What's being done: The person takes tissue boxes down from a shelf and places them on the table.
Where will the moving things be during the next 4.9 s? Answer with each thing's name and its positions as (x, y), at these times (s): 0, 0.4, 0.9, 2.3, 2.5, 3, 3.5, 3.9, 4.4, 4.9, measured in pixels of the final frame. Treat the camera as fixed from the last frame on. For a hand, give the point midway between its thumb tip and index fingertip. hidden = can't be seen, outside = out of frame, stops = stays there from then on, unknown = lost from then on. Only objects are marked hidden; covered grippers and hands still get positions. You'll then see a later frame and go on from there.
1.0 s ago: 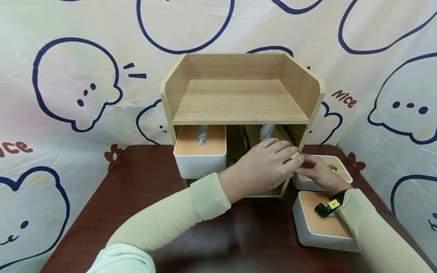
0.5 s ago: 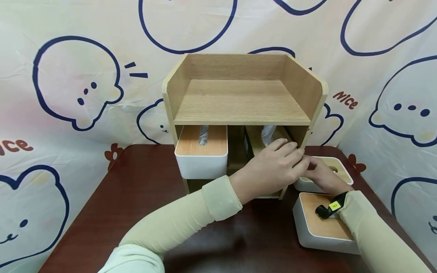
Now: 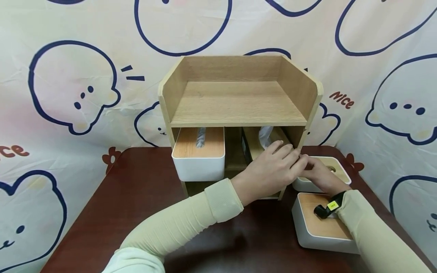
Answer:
left hand: (294, 159) (295, 156) (293, 156) (292, 161) (292, 160) (289, 157) (288, 157) (286, 160) (281, 162) (279, 164)

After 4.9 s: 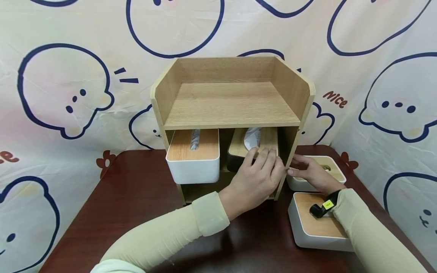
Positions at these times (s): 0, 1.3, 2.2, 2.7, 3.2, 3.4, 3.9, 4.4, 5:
dark green tissue box with bamboo lid: (253, 144) (255, 146) (255, 147) (256, 148) (256, 150) (257, 152) (258, 156) (261, 158) (261, 161)
left hand: (274, 164) (268, 171) (261, 174) (260, 179) (260, 183) (259, 185) (259, 191) (254, 195) (242, 193)

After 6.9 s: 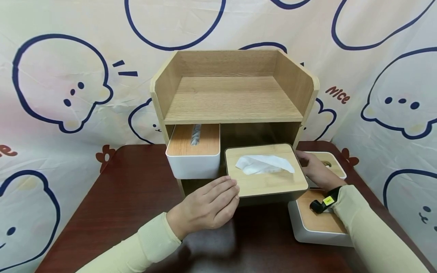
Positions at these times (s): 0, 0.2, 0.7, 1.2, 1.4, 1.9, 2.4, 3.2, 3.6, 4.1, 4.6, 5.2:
dark green tissue box with bamboo lid: (265, 173) (265, 174) (265, 178) (266, 181) (266, 182) (264, 186) (263, 189) (258, 191) (256, 194) (256, 197) (253, 199) (252, 202)

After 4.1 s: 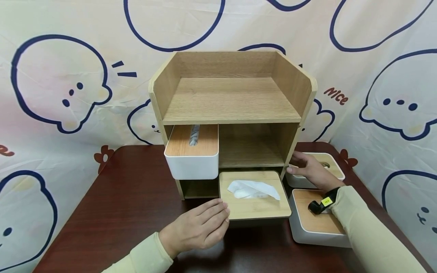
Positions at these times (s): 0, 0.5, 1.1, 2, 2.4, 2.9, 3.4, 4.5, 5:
dark green tissue box with bamboo lid: (254, 197) (251, 200) (250, 203) (249, 206) (248, 207) (248, 209) (248, 210) (243, 213) (243, 213)
left hand: (221, 222) (219, 224) (218, 227) (220, 229) (220, 228) (220, 229) stops

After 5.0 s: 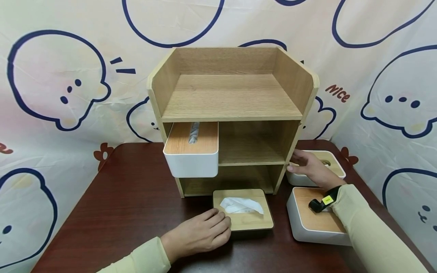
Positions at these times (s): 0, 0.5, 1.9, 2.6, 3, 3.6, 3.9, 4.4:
left hand: (220, 230) (220, 229) (217, 231) (217, 234) (217, 236) stops

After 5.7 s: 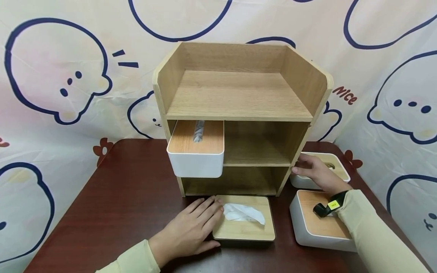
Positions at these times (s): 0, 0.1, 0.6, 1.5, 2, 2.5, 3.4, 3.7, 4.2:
left hand: (217, 226) (217, 226) (217, 228) (212, 234) (215, 234) (221, 228) (219, 225) (218, 226) (216, 230)

